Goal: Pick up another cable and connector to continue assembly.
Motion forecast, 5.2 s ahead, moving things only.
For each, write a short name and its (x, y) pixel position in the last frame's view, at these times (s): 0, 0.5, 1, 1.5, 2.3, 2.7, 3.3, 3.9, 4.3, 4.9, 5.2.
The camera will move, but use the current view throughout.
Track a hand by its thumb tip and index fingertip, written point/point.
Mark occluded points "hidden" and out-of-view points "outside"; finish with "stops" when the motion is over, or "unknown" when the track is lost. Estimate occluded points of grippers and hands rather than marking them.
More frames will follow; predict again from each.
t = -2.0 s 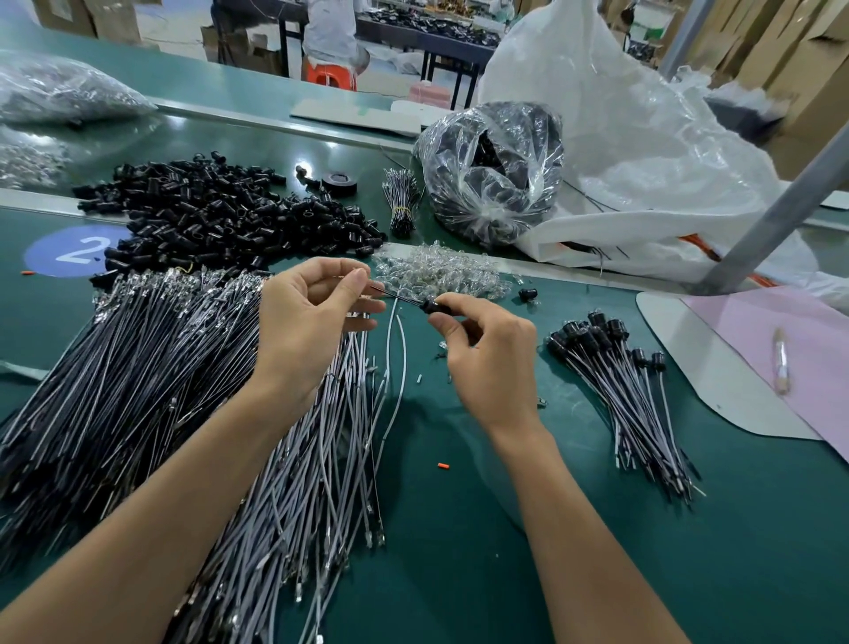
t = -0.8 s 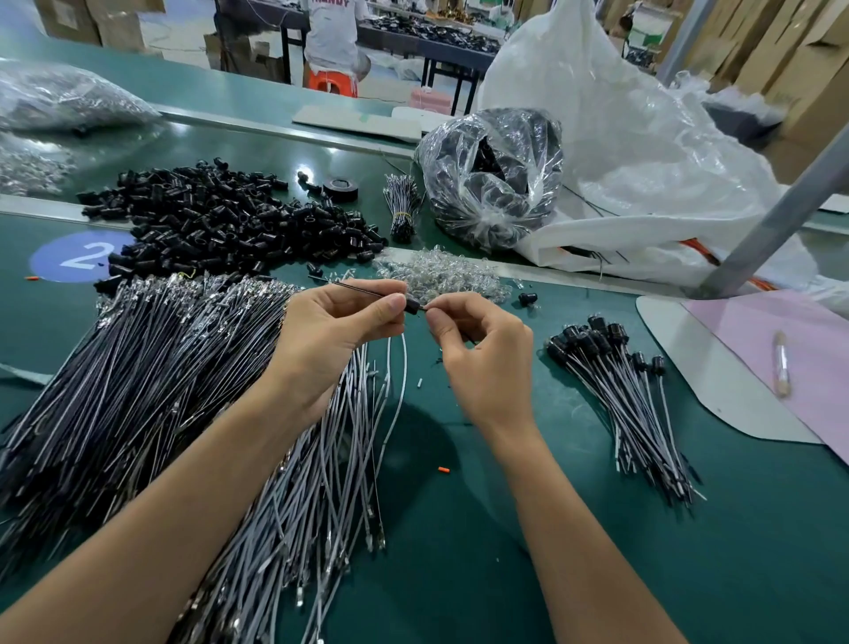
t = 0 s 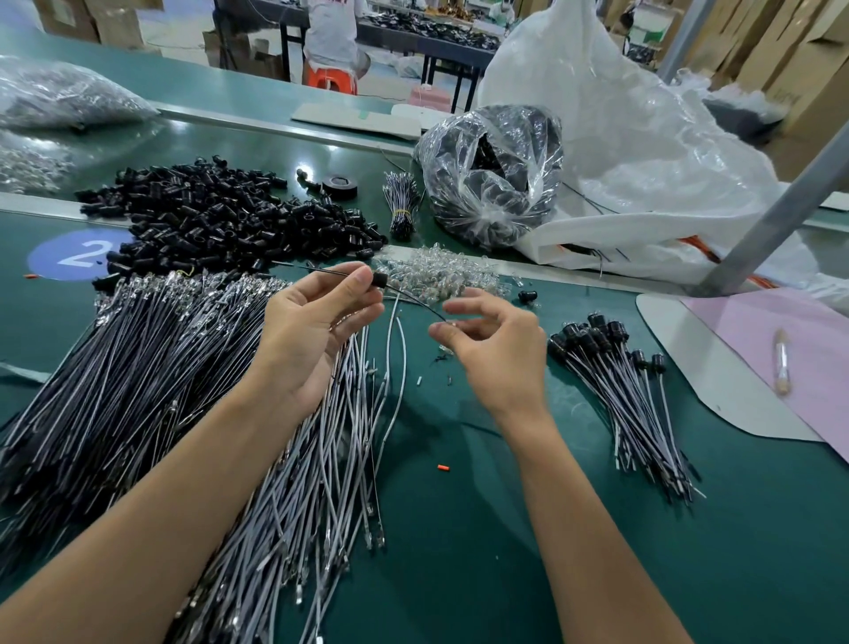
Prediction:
black socket connector: (378, 279) (389, 289) (397, 296) (414, 305) (414, 316) (416, 321) (425, 324) (475, 300) (562, 271) (519, 269) (420, 322)
black and gray wire pair: (385, 284) (398, 299) (403, 300) (403, 296) (412, 314) (392, 299) (370, 287) (412, 278) (441, 302) (494, 346) (475, 400)
left hand: (365, 276)/(367, 271) (375, 281)/(379, 278) (387, 285)/(387, 281) (407, 306)/(405, 291) (412, 315)/(416, 306) (383, 284)/(394, 281) (333, 253)/(338, 250) (314, 252)/(325, 253) (328, 262)/(341, 265) (397, 280)/(423, 290) (420, 303)/(432, 328)
right hand: (429, 327)/(440, 307) (444, 308)/(436, 295) (424, 315)/(421, 310) (424, 311)/(427, 305) (405, 323)/(425, 295) (401, 328)/(415, 317) (409, 334)/(430, 336) (470, 307)/(483, 310) (559, 270)/(571, 275) (523, 261)/(492, 261) (425, 309)/(421, 301)

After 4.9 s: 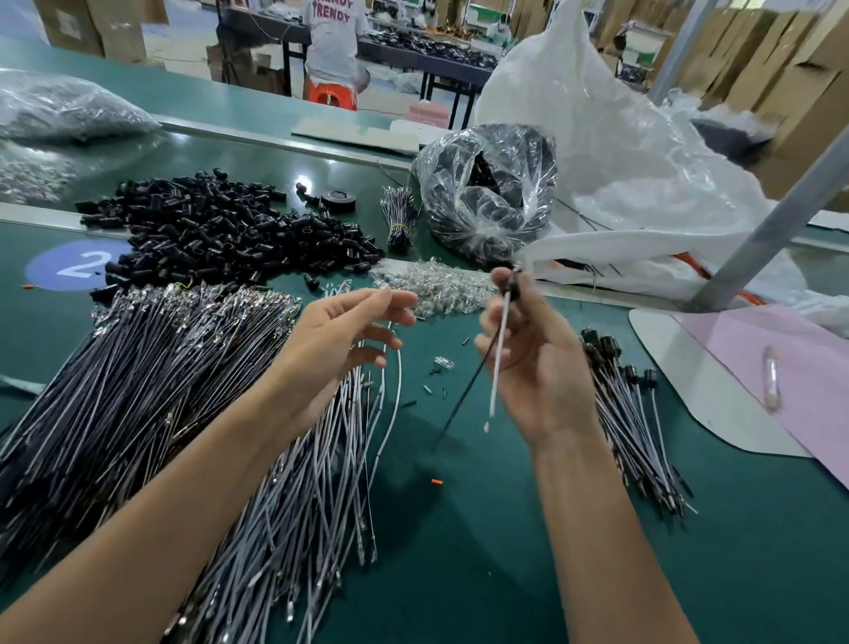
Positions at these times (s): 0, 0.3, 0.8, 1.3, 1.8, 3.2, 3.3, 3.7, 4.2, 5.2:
black socket connector: (512, 285) (415, 337) (387, 306) (403, 318) (390, 315) (405, 314) (406, 314) (410, 313) (408, 318) (409, 320)
black and gray wire pair: (488, 361) (469, 415) (412, 385) (416, 390) (414, 392) (433, 386) (432, 386) (442, 386) stops
left hand: (394, 295)/(419, 304) (415, 318)/(427, 343) (385, 287)/(407, 293) (408, 300)/(421, 294) (373, 276)/(373, 277) (394, 297)/(404, 289) (394, 298)/(406, 289) (397, 304)/(409, 289) (403, 310)/(412, 299) (402, 313)/(403, 302)
right hand: (517, 278)/(486, 278) (420, 324)/(417, 315) (394, 352)/(391, 343) (393, 338)/(395, 339) (387, 342)/(388, 341) (404, 337)/(406, 336) (404, 338)/(405, 335) (410, 333)/(409, 323) (405, 332)/(402, 316) (405, 334)/(403, 319)

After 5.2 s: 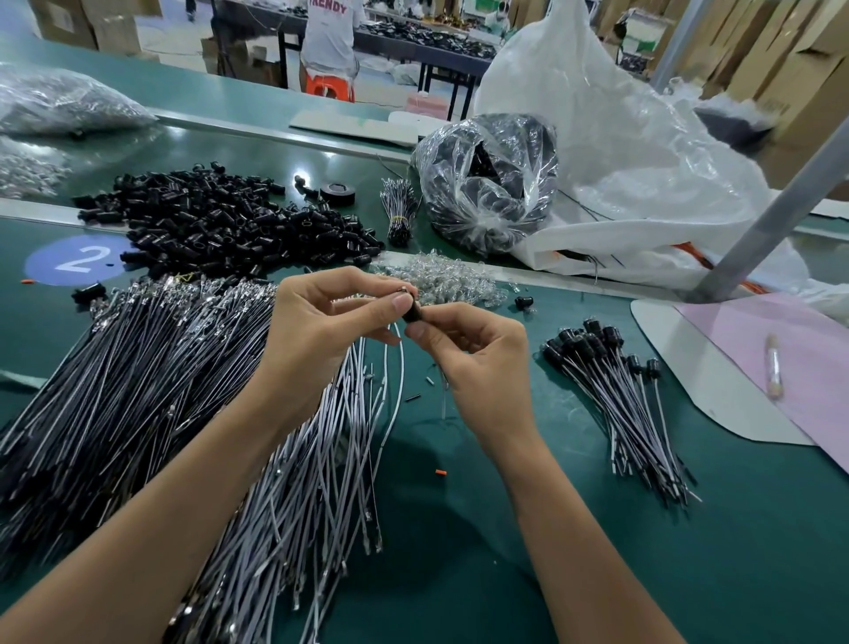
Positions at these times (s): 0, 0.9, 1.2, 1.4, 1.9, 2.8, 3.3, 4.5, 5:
black socket connector: (411, 312) (409, 288) (412, 290) (414, 287) (400, 274) (394, 316) (399, 315) (413, 331) (416, 333)
black and gray wire pair: (443, 382) (420, 325) (419, 331) (415, 327) (405, 317) (356, 380) (362, 371) (366, 377) (371, 371)
left hand: (405, 305)/(405, 293) (418, 316)/(425, 289) (415, 315)/(420, 272) (417, 310)/(422, 279) (404, 292)/(413, 273) (395, 328)/(400, 322) (399, 328)/(398, 318) (413, 347)/(416, 329) (415, 345)/(420, 330)
right hand: (407, 325)/(405, 311) (409, 319)/(413, 319) (405, 312)/(421, 330) (402, 312)/(419, 330) (395, 324)/(404, 332) (436, 312)/(431, 307) (434, 307)/(422, 304) (432, 320)/(420, 313) (424, 332)/(421, 330)

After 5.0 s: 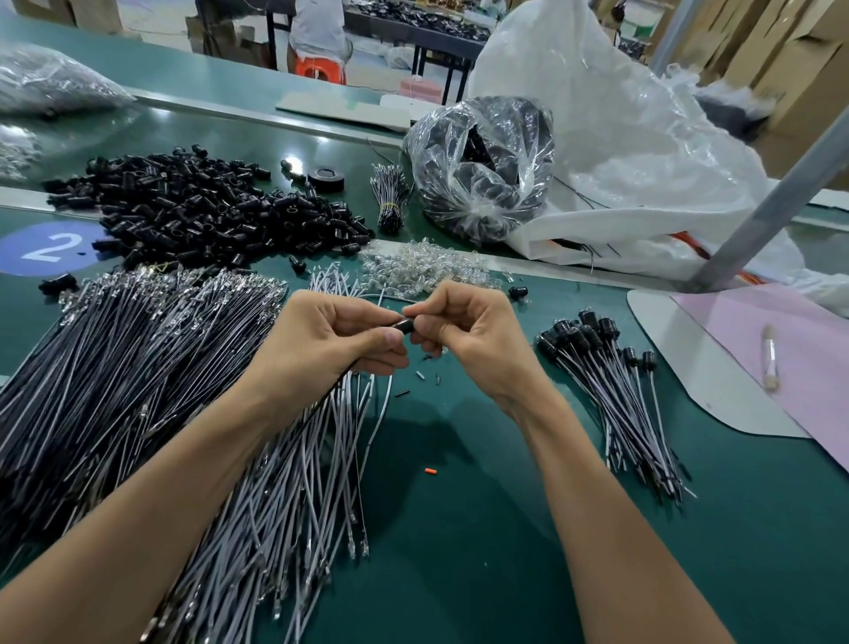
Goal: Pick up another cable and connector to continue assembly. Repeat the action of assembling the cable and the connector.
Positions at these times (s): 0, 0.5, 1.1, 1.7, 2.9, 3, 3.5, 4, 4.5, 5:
black socket connector: (405, 325) (419, 291) (633, 321) hidden hidden hidden hidden hidden hidden hidden
black and gray wire pair: (358, 365) (364, 358) (651, 398) hidden hidden hidden hidden hidden hidden hidden
black wire: hidden hidden hidden hidden hidden hidden (358, 286) (366, 290) (428, 342) (434, 345)
left hand: (403, 339)/(408, 323) (406, 309)/(413, 282) (359, 266)/(360, 266) (306, 291)/(322, 270) (305, 274)/(302, 293) (324, 260)/(329, 274) (337, 220)/(344, 226) (357, 240)/(368, 250) (284, 344)/(271, 343) (284, 320)/(285, 327)
right hand: (413, 324)/(410, 322) (425, 270)/(414, 278) (628, 303)/(627, 314) (389, 324)/(386, 340) (395, 311)/(387, 323) (393, 309)/(381, 320) (362, 320)/(345, 319) (359, 311)/(343, 293) (423, 290)/(408, 286) (432, 290)/(417, 290)

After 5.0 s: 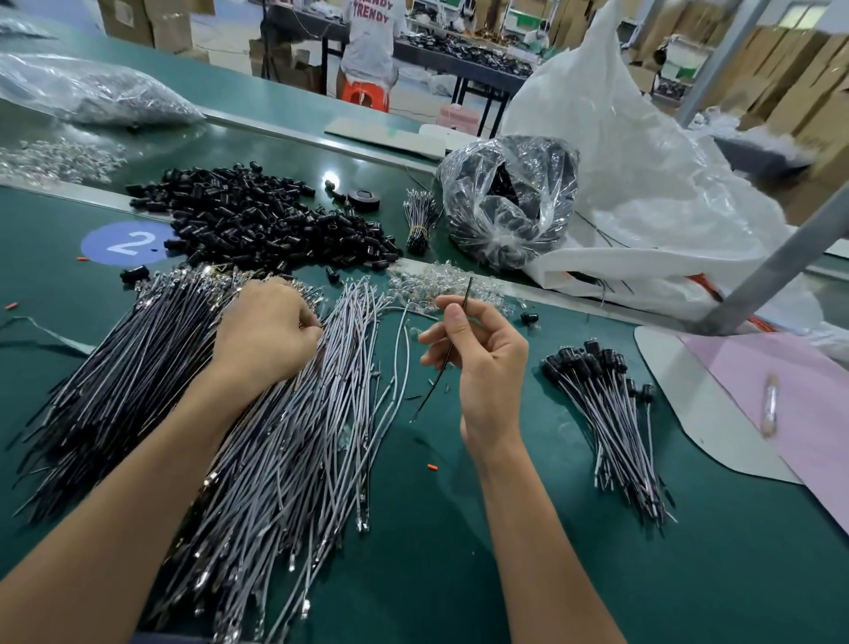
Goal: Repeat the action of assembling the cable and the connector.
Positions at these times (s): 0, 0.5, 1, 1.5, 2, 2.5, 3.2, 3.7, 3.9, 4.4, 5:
black wire: (446, 356) (445, 357) (428, 356) (425, 359) (423, 339) (460, 325) (460, 315) (466, 318) (473, 316) (469, 323) (455, 316)
gray wire: hidden hidden hidden hidden (361, 292) (433, 282) (454, 314) (456, 315) (459, 315) (456, 321) (440, 314)
left hand: (318, 322)/(317, 329) (314, 301)/(317, 300) (296, 310)/(310, 304) (322, 351)/(319, 354) (362, 253)/(374, 249) (437, 265)/(437, 257) (436, 280)/(435, 305) (420, 269)/(428, 297) (337, 280)/(350, 273) (324, 269)/(337, 253) (373, 309)/(379, 291)
right hand: (448, 308)/(436, 307) (445, 311)/(430, 311) (423, 320)/(410, 318) (420, 323)/(407, 320) (398, 302)/(407, 282) (435, 293)/(434, 288) (475, 321)/(470, 312) (463, 322)/(459, 321) (468, 320)/(467, 319) (460, 323)/(457, 323) (446, 324)/(451, 313)

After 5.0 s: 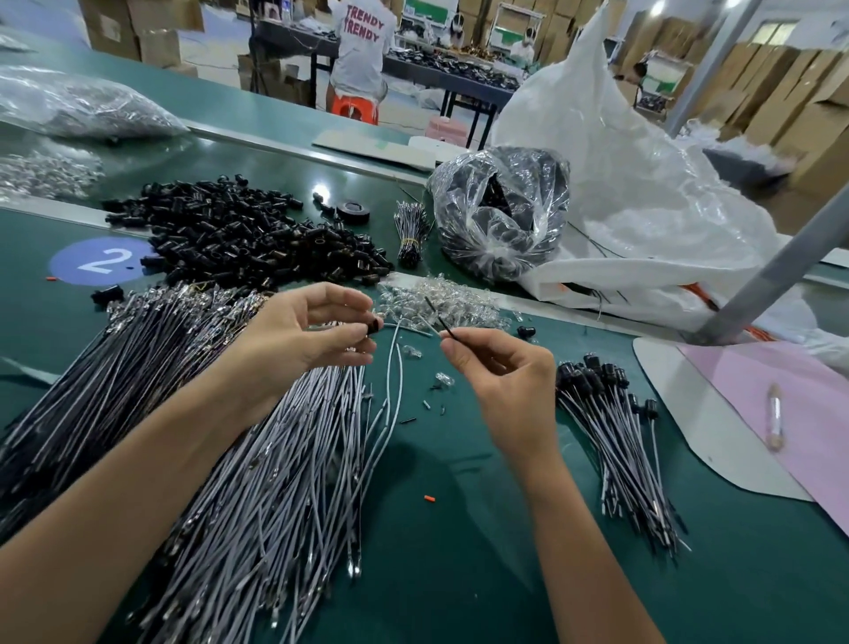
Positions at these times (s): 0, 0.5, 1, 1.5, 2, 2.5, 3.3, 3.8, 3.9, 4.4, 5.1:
black wire: (451, 335) (436, 349) (434, 351) (457, 380) (458, 383) (454, 380) (440, 350) (441, 349) (439, 351) (453, 383) (450, 364)
gray wire: (435, 333) (418, 347) (415, 348) (415, 354) (416, 357) (413, 357) (417, 350) (419, 347) (415, 350) (412, 355) (417, 351)
black socket connector: (371, 325) (375, 327) (361, 335) (365, 342) (368, 345) (376, 353) (369, 334) (369, 337) (375, 344) (380, 349) (370, 330)
left hand: (363, 329)/(370, 309) (374, 339)/(375, 319) (383, 347)/(386, 326) (381, 354)/(393, 329) (383, 358)/(395, 340) (379, 355)/(395, 349) (372, 349)/(375, 324) (373, 346)/(382, 327) (380, 352)/(388, 330) (376, 345)/(396, 336) (361, 334)/(376, 314)
right hand: (441, 344)/(447, 332) (424, 358)/(426, 347) (422, 357)/(422, 353) (419, 363)/(419, 365) (424, 362)/(417, 366) (420, 363)/(418, 364) (424, 353)/(426, 354) (427, 352)/(428, 354) (423, 354)/(424, 357) (417, 365)/(414, 368) (426, 359)/(425, 362)

